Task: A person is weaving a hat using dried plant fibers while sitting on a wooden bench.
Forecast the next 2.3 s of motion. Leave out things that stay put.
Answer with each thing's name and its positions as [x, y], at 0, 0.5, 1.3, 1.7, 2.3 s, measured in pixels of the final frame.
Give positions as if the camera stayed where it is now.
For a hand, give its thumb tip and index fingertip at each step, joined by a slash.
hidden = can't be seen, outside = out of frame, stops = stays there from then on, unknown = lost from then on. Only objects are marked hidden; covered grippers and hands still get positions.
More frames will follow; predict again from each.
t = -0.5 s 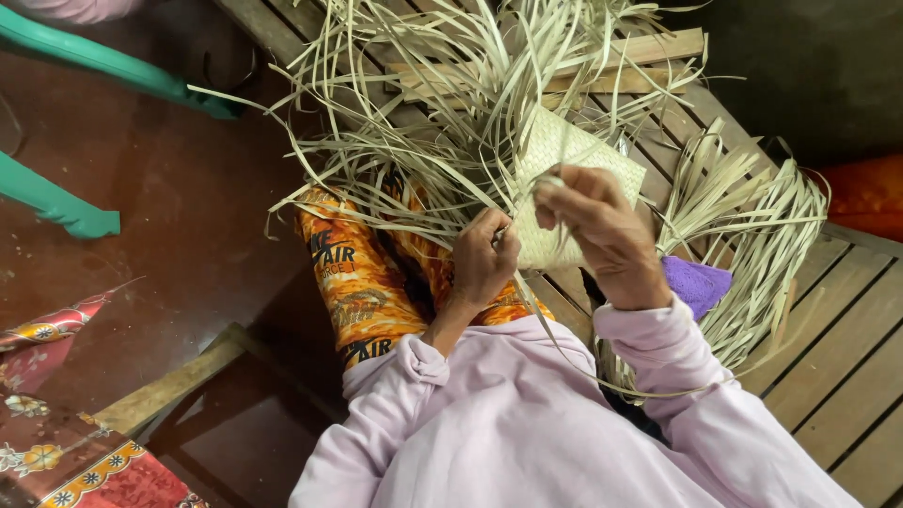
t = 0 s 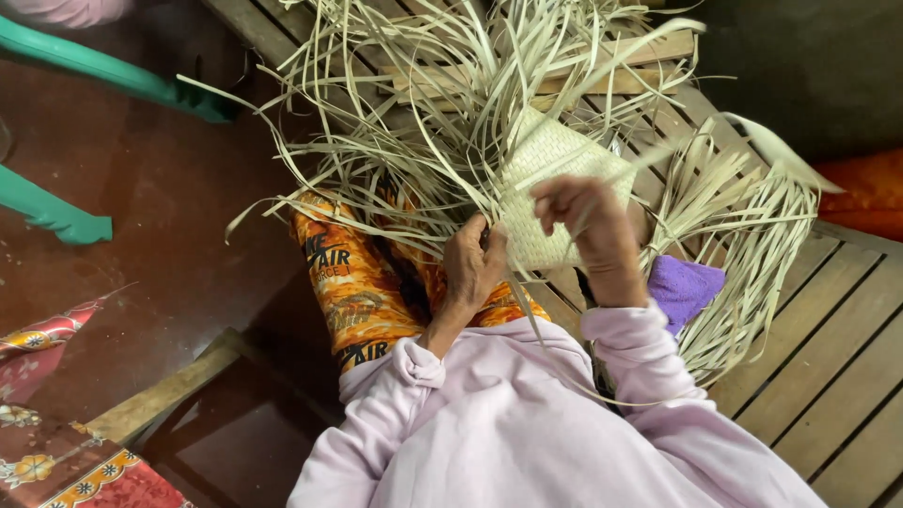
long dried fiber strip: [607, 181] [561, 190] [601, 235] [634, 256] [542, 288]
left hand: [496, 230]/[493, 246] [501, 222]/[500, 240] [504, 226]/[504, 230] [504, 227]/[505, 233] [507, 224]/[510, 225]
right hand: [573, 214]/[533, 194] [512, 232]/[512, 233] [620, 195]/[551, 201] [665, 200]/[620, 224] [507, 211]/[507, 203]

